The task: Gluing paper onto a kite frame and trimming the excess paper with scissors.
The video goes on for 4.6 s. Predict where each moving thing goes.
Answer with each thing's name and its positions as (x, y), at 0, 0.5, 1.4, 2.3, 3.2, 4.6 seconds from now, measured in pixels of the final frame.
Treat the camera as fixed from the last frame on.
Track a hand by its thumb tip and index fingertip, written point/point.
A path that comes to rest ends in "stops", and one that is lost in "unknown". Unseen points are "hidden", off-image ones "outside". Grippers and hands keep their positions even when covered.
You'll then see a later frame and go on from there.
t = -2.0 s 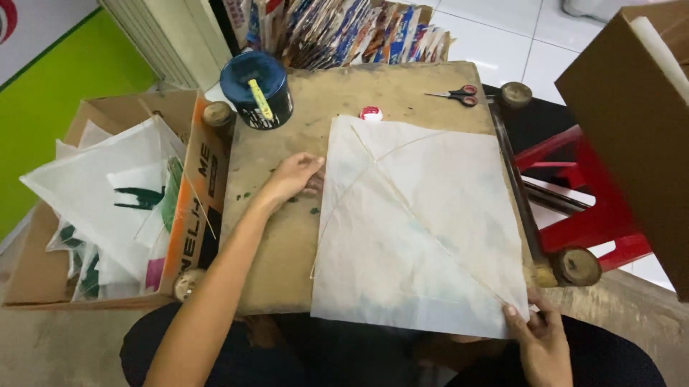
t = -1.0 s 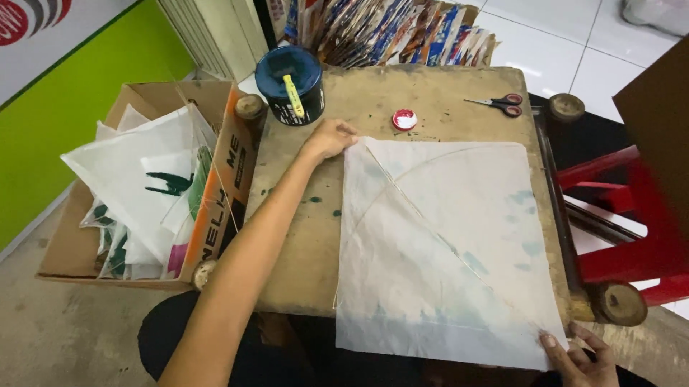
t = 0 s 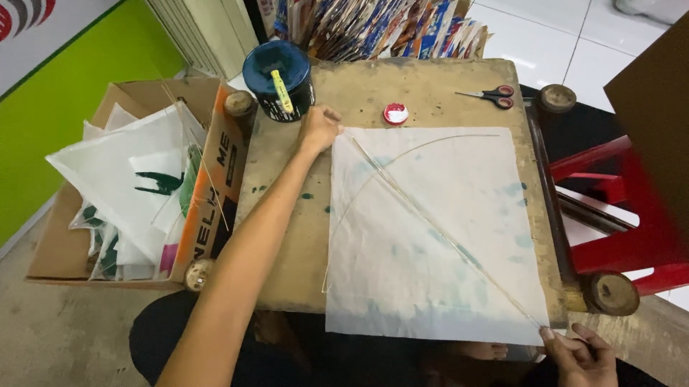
left hand: (341, 129)/(340, 121) (337, 128)/(336, 120) (332, 127)/(336, 120) (337, 130)/(341, 127) (327, 132)/(334, 128) (325, 127)/(324, 119)
right hand: (545, 331)/(573, 331) (552, 326)/(578, 321) (551, 308)/(554, 301) (567, 320)/(545, 300) (565, 315)/(551, 307) (498, 271)/(498, 261)

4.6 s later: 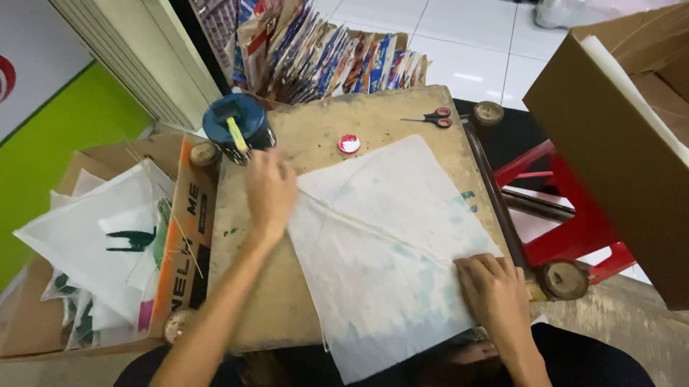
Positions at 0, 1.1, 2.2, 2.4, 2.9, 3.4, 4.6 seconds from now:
white paper kite with bamboo frame: (390, 253) (389, 247) (387, 249) (387, 250) (393, 248) (398, 242) (398, 242)
left hand: (286, 164)/(285, 157) (322, 372)/(327, 370) (323, 350)/(324, 353) (311, 349)/(308, 347) (320, 324)/(321, 306) stops
right hand: (460, 272)/(460, 263) (368, 328)/(358, 302) (340, 336)/(326, 319) (341, 333)/(329, 314) (348, 334)/(331, 307) (487, 298)/(481, 264) (507, 283)/(521, 261)

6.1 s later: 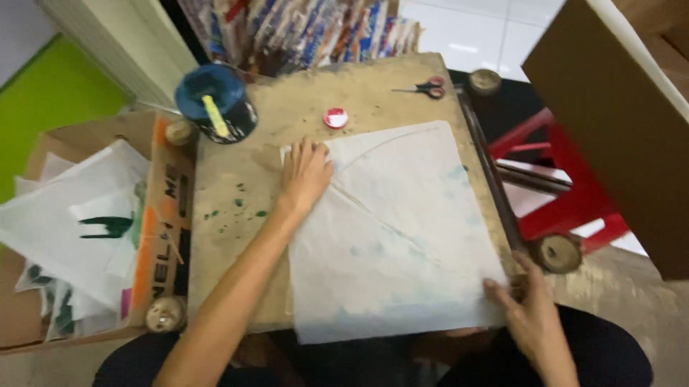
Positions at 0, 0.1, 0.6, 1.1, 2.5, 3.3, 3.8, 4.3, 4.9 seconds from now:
white paper kite with bamboo frame: (390, 234) (385, 241) (386, 253) (368, 252) (364, 239) stops
left hand: (330, 162)/(323, 156) (342, 160)/(337, 152) (388, 162)/(388, 152) (364, 157)/(358, 145) (428, 168)/(428, 163) (429, 165)/(428, 162) (418, 162)/(422, 158) stops
right hand: (489, 283)/(510, 255) (479, 304)/(507, 269) (498, 197)/(492, 166) (503, 218)/(503, 194) (454, 183)/(452, 144) (448, 168)/(445, 141) (432, 88)/(430, 81) (438, 89)/(432, 74) (433, 103)/(430, 75)

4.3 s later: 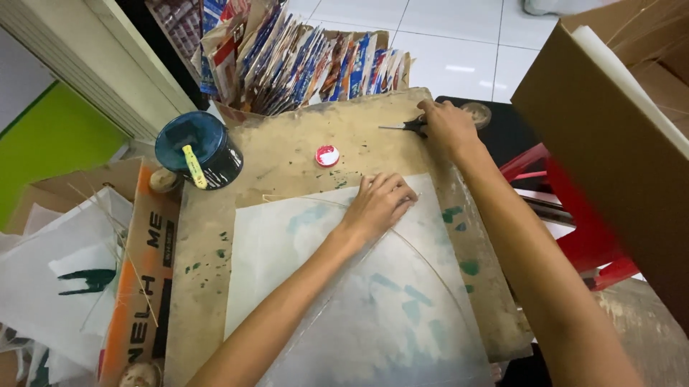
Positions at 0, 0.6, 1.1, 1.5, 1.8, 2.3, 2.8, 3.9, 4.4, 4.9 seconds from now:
white paper kite with bamboo frame: (353, 292) (354, 297) (354, 300) (349, 295) (341, 291) (348, 288) (342, 278) stops
red and black scissors: (411, 127) (413, 132) (416, 136) (410, 149) (509, 323) outside outside outside outside outside
left hand: (410, 205)/(410, 201) (412, 210)/(411, 204) (418, 227)/(420, 217) (407, 221)/(413, 208) (462, 281)/(465, 275) (465, 382)/(463, 375) outside (457, 380)/(459, 386) (458, 381)/outside (460, 383)/outside
right hand: (428, 125)/(421, 111) (422, 141)/(418, 113) (425, 147)/(429, 123) (421, 171)/(419, 137) (499, 357)/(492, 296) outside outside outside outside outside

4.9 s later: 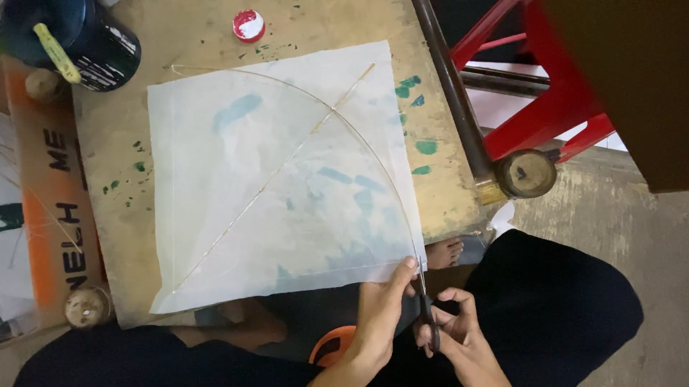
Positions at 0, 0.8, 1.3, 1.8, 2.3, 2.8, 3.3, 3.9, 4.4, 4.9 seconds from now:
left hand: (410, 260)/(414, 269) (403, 271)/(417, 262) (404, 270)/(419, 263) (405, 273)/(409, 274) (402, 275)/(406, 272) (399, 271)/(402, 275) (399, 270)/(400, 279) stops

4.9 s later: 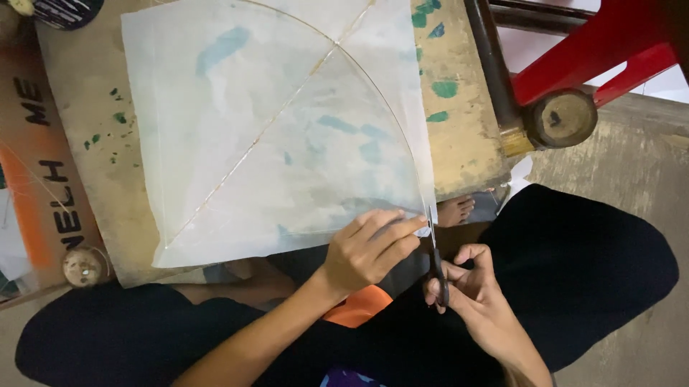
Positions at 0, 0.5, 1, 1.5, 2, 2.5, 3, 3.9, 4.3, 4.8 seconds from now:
red and black scissors: (435, 258) (434, 256) (435, 252) (435, 254) (435, 252) (437, 253) (439, 250) (442, 225) (436, 221) (433, 224)
left hand: (414, 230)/(414, 238) (416, 231)/(416, 241) (415, 241)/(414, 244) (418, 241)/(415, 246) (419, 242)/(414, 247) (415, 240)/(419, 245) (407, 211)/(428, 189) (405, 196)/(426, 183) (404, 199)/(424, 189) (416, 234)/(422, 182)
right hand: (441, 284)/(454, 264) (437, 279)/(453, 261) (437, 274)/(452, 255) (438, 275)/(452, 257) (439, 274)/(456, 256) (435, 277)/(460, 261) (445, 278)/(458, 258) (445, 242)/(457, 231) (438, 239)/(456, 229) (433, 243)/(458, 232)

